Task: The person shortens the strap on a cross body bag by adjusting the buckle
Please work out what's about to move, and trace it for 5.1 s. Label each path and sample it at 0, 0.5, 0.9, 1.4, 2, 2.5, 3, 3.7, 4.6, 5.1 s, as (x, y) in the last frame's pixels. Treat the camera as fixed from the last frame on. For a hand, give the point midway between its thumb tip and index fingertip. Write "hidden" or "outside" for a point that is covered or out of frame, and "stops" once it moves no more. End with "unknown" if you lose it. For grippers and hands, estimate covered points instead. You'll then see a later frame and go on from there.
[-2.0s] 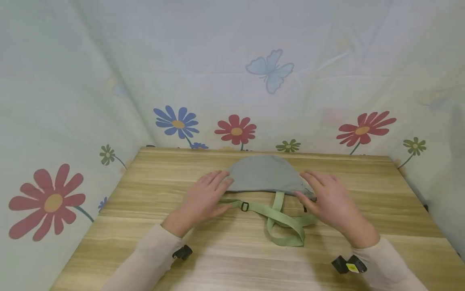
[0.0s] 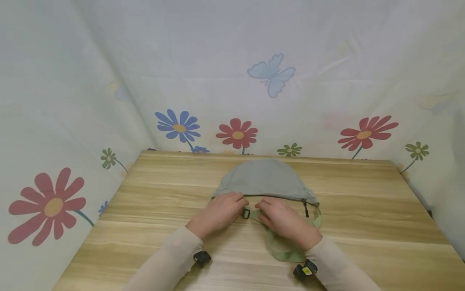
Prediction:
right hand: (252, 210) (252, 210) (254, 207) (254, 200) (256, 201) (252, 201) (256, 200) (251, 201) (257, 200) (250, 201)

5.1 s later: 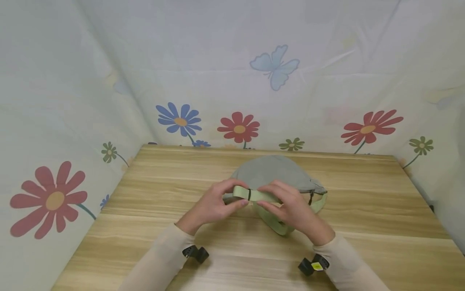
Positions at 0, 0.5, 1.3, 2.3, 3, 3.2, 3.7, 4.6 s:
left hand: (243, 195) (238, 192) (241, 194) (245, 198) (248, 200) (246, 200) (240, 199) (220, 200)

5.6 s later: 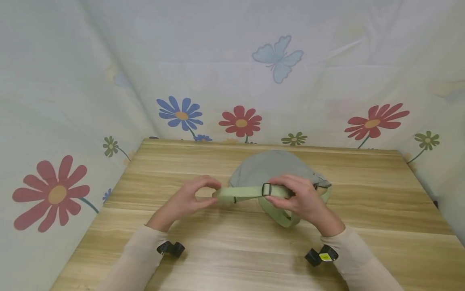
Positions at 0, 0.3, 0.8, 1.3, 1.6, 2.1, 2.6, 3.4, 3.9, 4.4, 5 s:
left hand: (216, 193) (239, 195) (242, 192) (243, 191) (244, 193) (246, 193) (244, 192) (244, 194) (240, 192) stops
right hand: (261, 191) (254, 190) (260, 191) (259, 191) (258, 191) (254, 193) (255, 192) (249, 194) (256, 193) (252, 193) (252, 191)

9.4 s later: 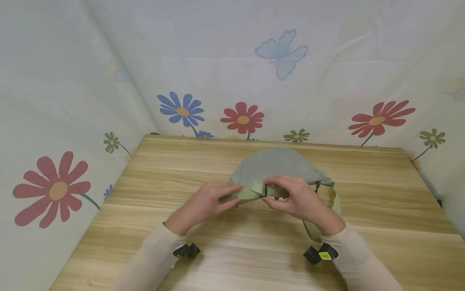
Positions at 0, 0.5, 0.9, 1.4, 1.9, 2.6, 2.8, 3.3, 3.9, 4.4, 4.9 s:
left hand: (237, 195) (223, 197) (212, 199) (202, 198) (237, 195) (247, 193) (248, 192) (251, 191) (243, 187) (247, 191) (240, 187)

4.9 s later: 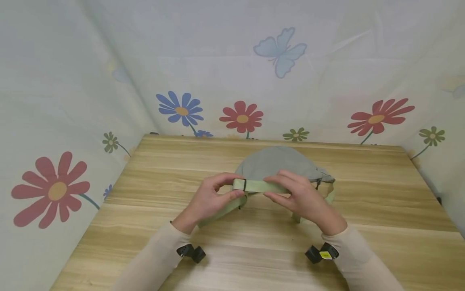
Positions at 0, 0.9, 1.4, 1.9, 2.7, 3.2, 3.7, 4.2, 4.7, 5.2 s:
left hand: (240, 186) (240, 186) (240, 188) (242, 189) (249, 195) (248, 196) (248, 194) (243, 193) (215, 195) (240, 194)
right hand: (258, 189) (259, 187) (257, 189) (256, 191) (248, 195) (252, 194) (253, 192) (257, 192) (271, 186) (258, 187)

